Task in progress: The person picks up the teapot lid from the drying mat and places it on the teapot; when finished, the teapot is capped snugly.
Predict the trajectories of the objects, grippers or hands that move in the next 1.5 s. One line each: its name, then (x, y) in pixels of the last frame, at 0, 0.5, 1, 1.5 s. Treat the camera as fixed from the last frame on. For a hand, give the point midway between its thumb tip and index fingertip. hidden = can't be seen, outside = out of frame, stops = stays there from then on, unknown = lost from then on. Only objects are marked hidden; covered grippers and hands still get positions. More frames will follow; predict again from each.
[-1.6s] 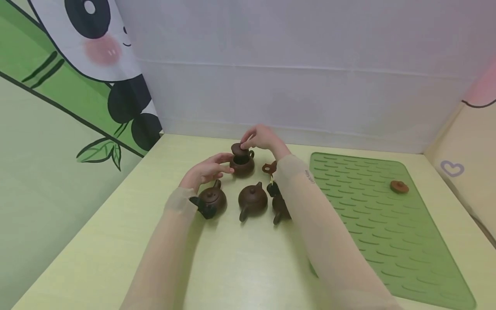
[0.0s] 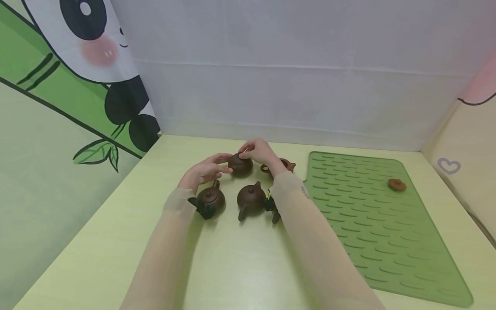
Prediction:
right hand: (233, 154) (233, 155) (234, 154) (251, 152)

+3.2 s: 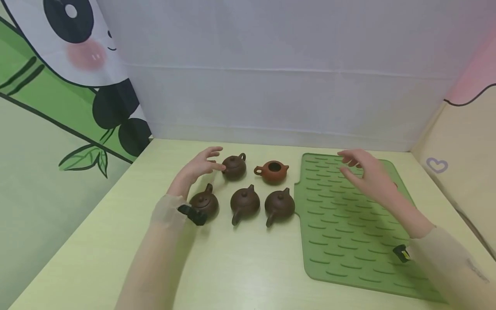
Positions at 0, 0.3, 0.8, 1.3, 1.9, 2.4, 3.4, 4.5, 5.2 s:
reddish-brown teapot lid: (387, 184) (387, 184) (387, 184) (387, 184) (387, 184) (387, 184) (387, 183) (341, 165) (291, 154)
left hand: (218, 157) (226, 144) (252, 149) (260, 160) (262, 163) (261, 165) (260, 167) stops
right hand: (331, 161) (345, 163) (359, 166) (372, 168) (381, 177) (381, 177) (381, 180) (337, 164) (289, 153)

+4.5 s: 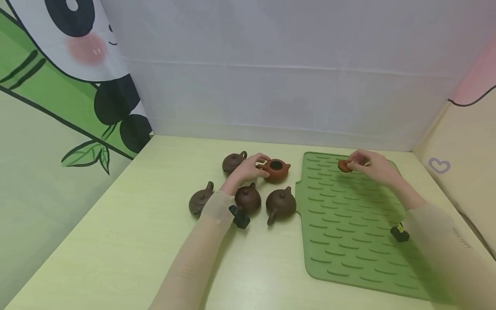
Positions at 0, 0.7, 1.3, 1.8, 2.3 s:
reddish-brown teapot lid: (345, 165) (295, 154) (278, 157) (275, 166) (275, 167)
right hand: (340, 164) (292, 152) (274, 156) (270, 164) (270, 166)

